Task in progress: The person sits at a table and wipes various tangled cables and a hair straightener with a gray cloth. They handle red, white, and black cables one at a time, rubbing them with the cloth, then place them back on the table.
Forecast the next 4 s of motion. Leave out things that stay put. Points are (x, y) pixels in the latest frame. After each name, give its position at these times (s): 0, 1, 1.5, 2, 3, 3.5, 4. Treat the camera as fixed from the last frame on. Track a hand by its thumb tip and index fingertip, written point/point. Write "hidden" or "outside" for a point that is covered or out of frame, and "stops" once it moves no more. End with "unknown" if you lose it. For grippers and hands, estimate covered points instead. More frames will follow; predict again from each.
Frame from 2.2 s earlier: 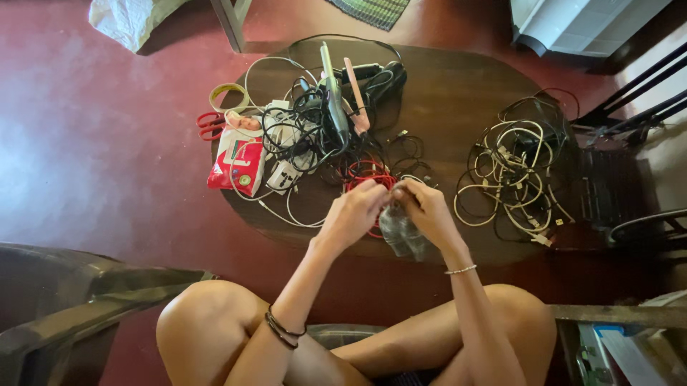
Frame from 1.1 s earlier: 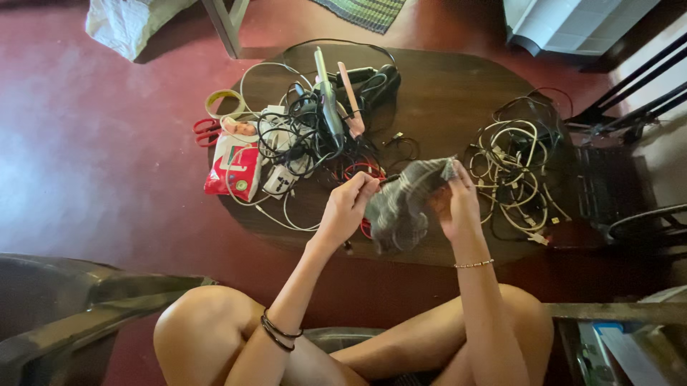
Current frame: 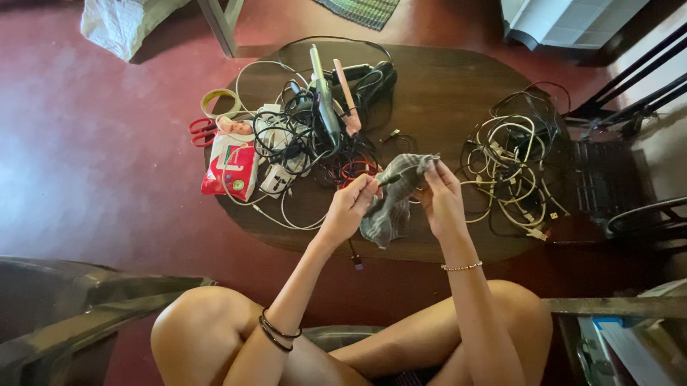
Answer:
gray plaid cloth: (392, 198) (384, 211) (384, 211) (384, 211) (384, 211) (371, 209) (379, 202)
short black USB cable: (382, 183) (382, 183) (388, 183) (389, 182) (342, 246) (340, 264) (331, 255)
left hand: (376, 183)/(378, 195) (373, 181)/(376, 194) (378, 186)/(380, 198) (377, 187)/(376, 194) (369, 179)/(370, 190) (359, 171)/(363, 189) (356, 170)/(362, 195)
right hand: (431, 164)/(420, 162) (418, 172)/(418, 172) (407, 180)/(409, 178) (407, 182)/(411, 180) (381, 230)/(388, 220) (378, 208)/(390, 205) (390, 187)/(390, 184)

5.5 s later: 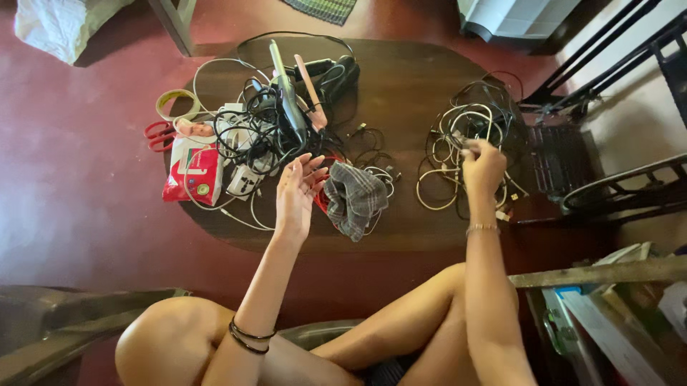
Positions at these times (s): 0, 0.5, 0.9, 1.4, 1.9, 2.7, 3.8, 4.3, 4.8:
gray plaid cloth: (355, 198) (355, 199) (329, 182) (306, 227) (310, 228) (321, 214) (330, 195) (324, 194) (346, 217)
thin black USB cable: (368, 139) (368, 139) (368, 139) (368, 139) (377, 148) (397, 148) hidden (378, 171) (364, 198)
left hand: (295, 164)/(307, 157) (342, 178)/(329, 154) (310, 185)/(314, 145) (298, 200)/(310, 176) (304, 204)/(316, 179) (331, 207)/(327, 176) (333, 171)/(324, 160) (316, 159)/(321, 158) (355, 185)/(359, 178)
right hand: (465, 151)/(471, 141) (374, 187)/(374, 179) (403, 166)/(395, 159) (395, 185)/(387, 187) (400, 192)/(402, 178) (438, 154)/(429, 148) (486, 160)/(490, 143) (385, 172)/(366, 160) (360, 199)/(354, 186)

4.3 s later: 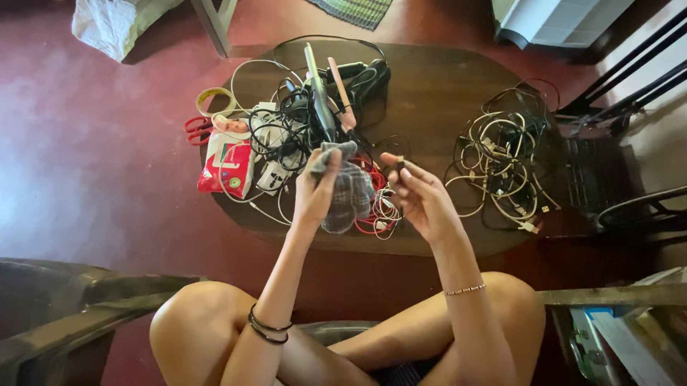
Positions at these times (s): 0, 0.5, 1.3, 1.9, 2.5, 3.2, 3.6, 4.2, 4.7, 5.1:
gray plaid cloth: (343, 190) (363, 214) (352, 197) (353, 201) (367, 205) (372, 207) (332, 211) (336, 208) (345, 207) (358, 210)
thin black USB cable: (399, 166) (384, 194) (383, 188) (376, 189) (391, 184) (394, 182) (399, 172) (388, 187) (401, 183) (385, 193)
left hand: (337, 156)/(343, 155) (374, 184)/(378, 177) (357, 173)/(371, 168) (343, 163)/(364, 164) (377, 184)/(383, 178) (386, 196)/(387, 193) (362, 186)/(362, 180) (360, 187)/(361, 182) (367, 187)/(365, 182) (367, 192)/(374, 184)
right hand: (405, 171)/(387, 159) (378, 198)/(374, 185) (380, 198)/(385, 188) (373, 200)/(371, 183) (388, 189)/(389, 181) (398, 183)/(396, 181) (429, 169)/(431, 162) (403, 194)/(398, 190) (431, 186)/(425, 183) (391, 204)/(385, 198)

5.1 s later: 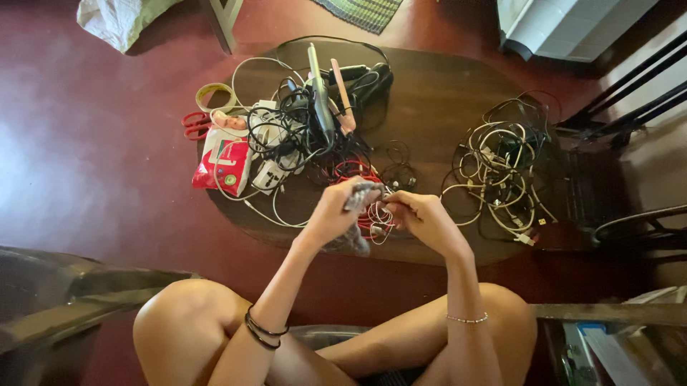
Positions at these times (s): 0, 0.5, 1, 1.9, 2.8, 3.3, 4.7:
gray plaid cloth: (357, 214) (349, 209) (348, 215) (360, 215) (370, 204) (363, 215) (357, 221)
thin black USB cable: (385, 199) (379, 193) (368, 198) (401, 187) (386, 186) (386, 189) (380, 202)
left hand: (367, 197)/(374, 189) (340, 168)/(360, 176) (350, 169)/(361, 174) (372, 188)/(377, 185) (378, 187)/(379, 171) (367, 178)/(381, 172) (360, 173)/(382, 180)
right hand: (390, 210)/(385, 204) (386, 206)/(376, 181) (378, 220)/(365, 196) (411, 185)/(400, 179) (395, 190)/(381, 185) (392, 189)/(379, 185) (378, 204)/(383, 192)

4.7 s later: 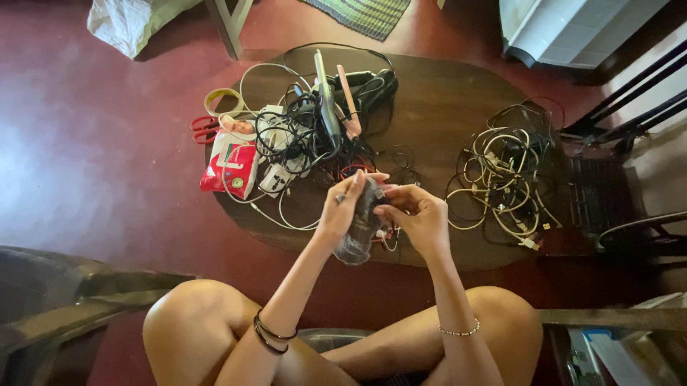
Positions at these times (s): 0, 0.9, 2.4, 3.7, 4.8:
gray plaid cloth: (360, 222) (353, 210) (312, 213) (365, 213) (340, 205)
thin black USB cable: (382, 204) (465, 175) (422, 211) hidden hidden
left hand: (363, 175)/(384, 182) (345, 165)/(363, 168) (384, 218)/(387, 210) (344, 166)/(327, 136) (348, 201)/(347, 182)
right hand: (380, 206)/(385, 194) (505, 154)/(520, 150) (429, 177)/(415, 179) (373, 204)/(366, 186) (420, 188)/(419, 178)

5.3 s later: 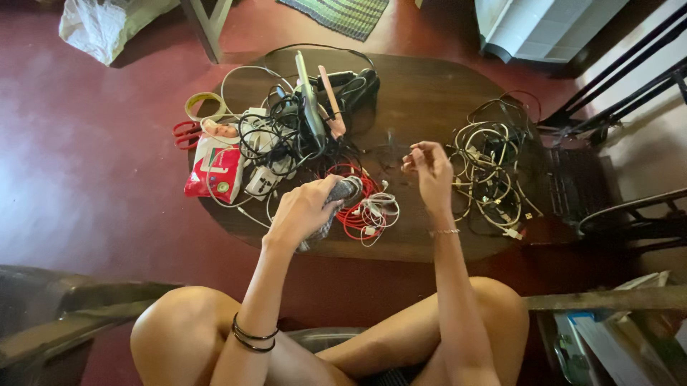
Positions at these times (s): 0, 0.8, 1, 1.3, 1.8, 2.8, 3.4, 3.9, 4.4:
gray plaid cloth: (335, 200) (337, 202) (335, 191) (312, 225) (355, 297) (356, 293) (331, 236) (310, 211) (309, 225)
thin black cable: (393, 159) (430, 140) (416, 160) (392, 199) (376, 216) (395, 201) (423, 165) (411, 173) (458, 164)
white USB cable: (378, 211) (378, 211) (359, 235) (366, 267) (357, 228) (376, 208) (355, 193) (335, 199) (360, 193)
left hand: (340, 201)/(339, 181) (337, 173)/(340, 170) (320, 154)/(328, 146) (337, 180)/(356, 163) (384, 277)/(397, 276) (391, 262)/(403, 253) (332, 176)/(333, 182) (299, 159)/(298, 154) (313, 172)/(307, 175)
right hand: (417, 149)/(412, 149) (480, 150)/(478, 148) (437, 168)/(433, 167) (403, 197)/(405, 187) (383, 194)/(370, 201) (401, 202)/(391, 170) (476, 156)/(462, 168) (442, 179)/(458, 170) (563, 164)/(542, 174)

